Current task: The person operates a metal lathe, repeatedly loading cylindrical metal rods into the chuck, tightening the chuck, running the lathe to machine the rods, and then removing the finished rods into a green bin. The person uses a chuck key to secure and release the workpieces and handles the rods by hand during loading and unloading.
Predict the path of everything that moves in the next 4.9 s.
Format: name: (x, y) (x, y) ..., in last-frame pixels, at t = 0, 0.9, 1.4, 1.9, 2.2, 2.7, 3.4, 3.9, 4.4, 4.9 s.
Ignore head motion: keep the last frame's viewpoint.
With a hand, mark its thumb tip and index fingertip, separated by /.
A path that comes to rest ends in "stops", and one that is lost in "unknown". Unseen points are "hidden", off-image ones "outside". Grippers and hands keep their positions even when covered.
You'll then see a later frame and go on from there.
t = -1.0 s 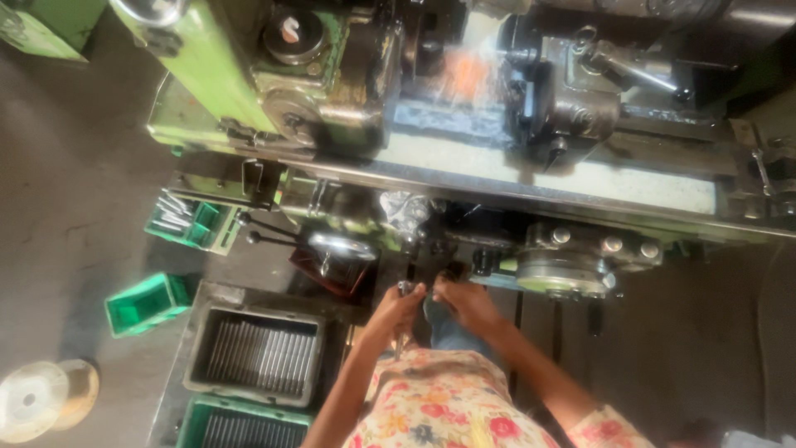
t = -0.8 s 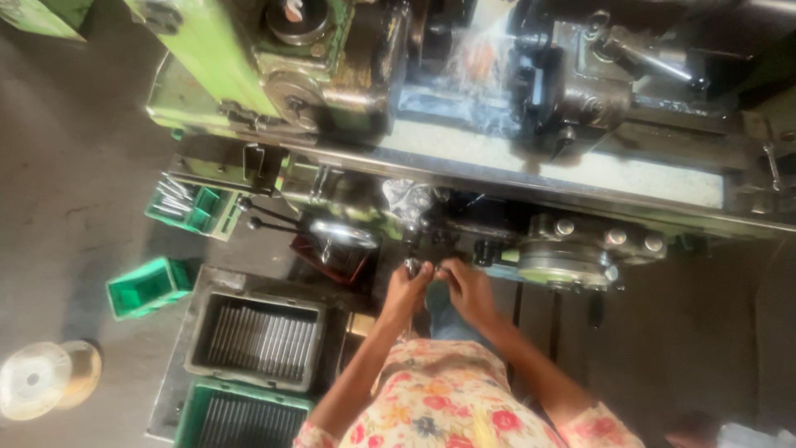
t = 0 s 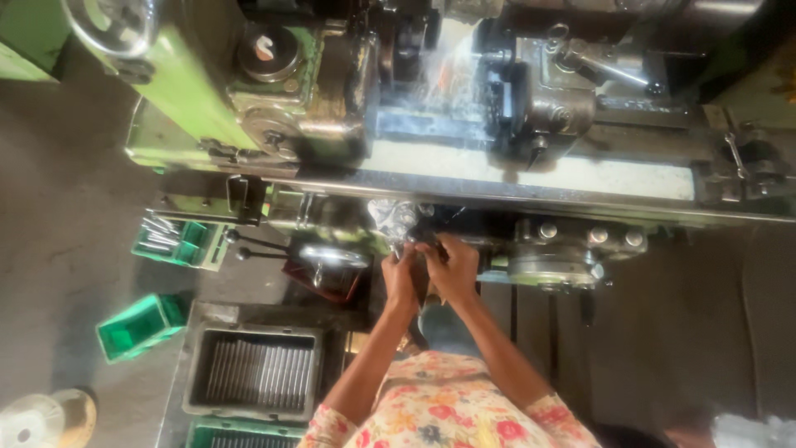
steel rod with drive clamp: (403, 268) (431, 258) (446, 203) (431, 216) (418, 190) (436, 130) (463, 77) (461, 103) (452, 94) (450, 93)
shiny steel rod: hidden hidden (463, 44) (463, 44) (463, 44) (463, 44) (463, 44) (469, 76) (462, 67) (460, 68)
chrome tailstock lever with black knob: (614, 71) (614, 71) (614, 71) (614, 71) (609, 68) (610, 79) (604, 82) (596, 89) (604, 83) (606, 79)
left hand: (410, 244)/(415, 252) (440, 219)/(439, 236) (455, 167)/(449, 191) (438, 168)/(430, 193) (417, 142)/(413, 168) (443, 101)/(448, 103) (461, 74)/(459, 57) (458, 71)/(456, 56) (439, 66)/(437, 66) (433, 63)/(430, 67)
right hand: (420, 244)/(429, 242) (464, 234)/(465, 227) (482, 164)/(480, 175) (559, 169)/(548, 185) (633, 83)/(642, 99) (620, 107)/(639, 101) (622, 113)/(641, 112) (615, 121)/(630, 123) (618, 109)/(641, 110) (626, 103)/(639, 102)

